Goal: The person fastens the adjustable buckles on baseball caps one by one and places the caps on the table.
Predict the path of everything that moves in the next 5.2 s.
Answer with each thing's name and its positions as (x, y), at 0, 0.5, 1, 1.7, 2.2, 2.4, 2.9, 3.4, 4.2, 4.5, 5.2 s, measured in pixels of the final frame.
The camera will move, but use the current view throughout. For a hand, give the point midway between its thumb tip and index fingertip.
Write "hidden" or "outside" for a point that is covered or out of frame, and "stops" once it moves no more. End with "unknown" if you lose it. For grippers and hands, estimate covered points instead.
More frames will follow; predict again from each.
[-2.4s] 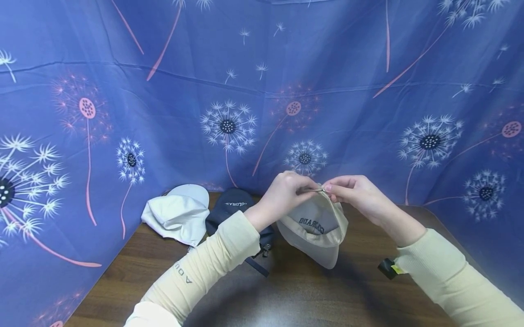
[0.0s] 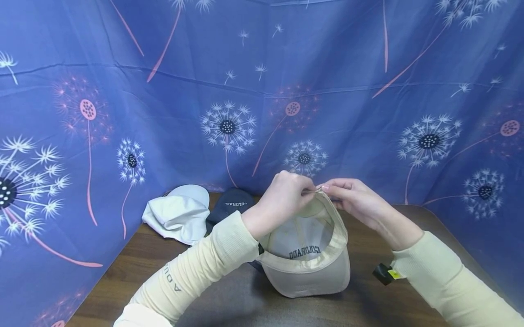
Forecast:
beige baseball cap: (305, 245) (306, 242) (305, 242) (305, 241) (307, 232) (307, 234) stops
left hand: (320, 192) (319, 191) (318, 192) (328, 190) (325, 192) (325, 200) (318, 206) stops

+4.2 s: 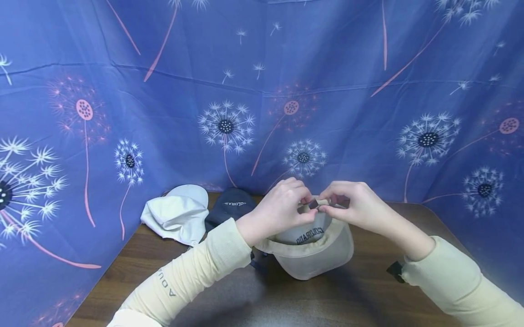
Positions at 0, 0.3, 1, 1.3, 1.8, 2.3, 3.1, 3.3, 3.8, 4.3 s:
beige baseball cap: (309, 236) (312, 237) (309, 237) (309, 237) (308, 241) (305, 249) (299, 238) (297, 233) (299, 231) (303, 235)
left hand: (318, 208) (316, 207) (315, 206) (315, 206) (313, 206) (310, 205) (308, 192) (309, 190) stops
right hand: (326, 207) (329, 203) (335, 205) (336, 204) (339, 202) (341, 200) (318, 208) (316, 203) (317, 194) (316, 189)

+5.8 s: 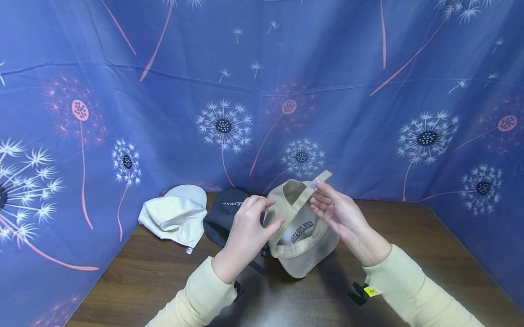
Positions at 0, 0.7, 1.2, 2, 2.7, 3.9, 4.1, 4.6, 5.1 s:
beige baseball cap: (301, 229) (304, 227) (307, 225) (309, 224) (311, 218) (305, 190) (302, 190) (306, 202) (301, 193)
left hand: (284, 213) (282, 231) (284, 233) (286, 232) (285, 232) (291, 232) (292, 231) (302, 263) (295, 238)
right hand: (323, 185) (330, 184) (333, 184) (335, 184) (336, 179) (333, 152) (334, 155) stops

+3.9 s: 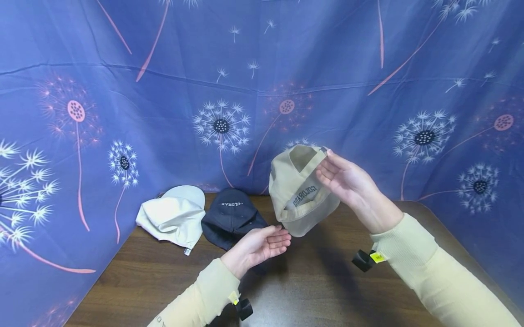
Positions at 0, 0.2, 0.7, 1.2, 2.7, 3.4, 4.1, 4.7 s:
beige baseball cap: (303, 190) (300, 191) (304, 203) (299, 193) (308, 176) (318, 192) (333, 202) (346, 212)
left hand: (290, 233) (290, 231) (300, 264) (294, 238) (272, 192) (284, 194) (300, 198) (315, 204)
right hand: (331, 152) (332, 155) (332, 157) (331, 158) (358, 189) (364, 180) (370, 181) (378, 193)

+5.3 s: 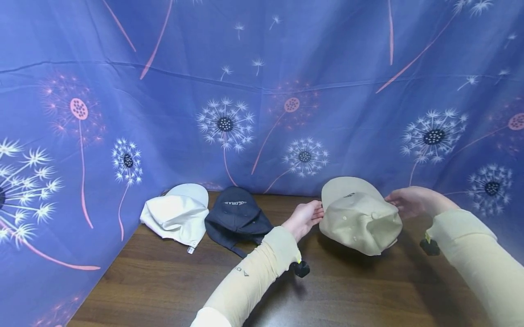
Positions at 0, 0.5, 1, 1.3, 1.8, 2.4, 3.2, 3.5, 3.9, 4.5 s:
beige baseball cap: (359, 217) (359, 218) (363, 225) (365, 230) (365, 232) (377, 236) stops
left hand: (329, 206) (328, 207) (332, 213) (332, 216) (332, 216) (323, 203) (275, 190) (252, 192) (223, 197) (216, 203)
right hand: (394, 201) (395, 203) (401, 209) (400, 213) (399, 212) (404, 197) (343, 187) (320, 191) (293, 201) (281, 210)

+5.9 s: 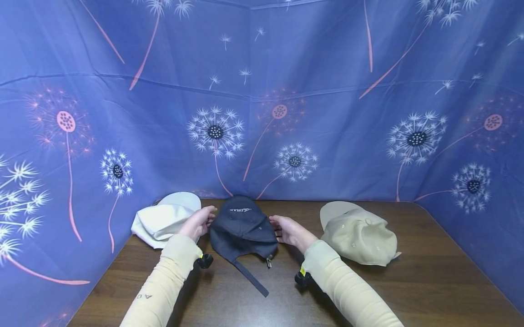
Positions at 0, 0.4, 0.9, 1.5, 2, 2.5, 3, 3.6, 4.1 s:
dark navy baseball cap: (242, 229) (245, 231) (248, 231) (253, 227) (260, 224) (268, 220) (271, 216) (267, 210) (272, 204)
left hand: (218, 214) (219, 216) (225, 221) (227, 219) (232, 220) (238, 220) (243, 220) (245, 215) (248, 209)
right hand: (273, 222) (277, 223) (281, 223) (288, 223) (299, 220) (306, 218) (309, 217) (309, 214) (315, 207)

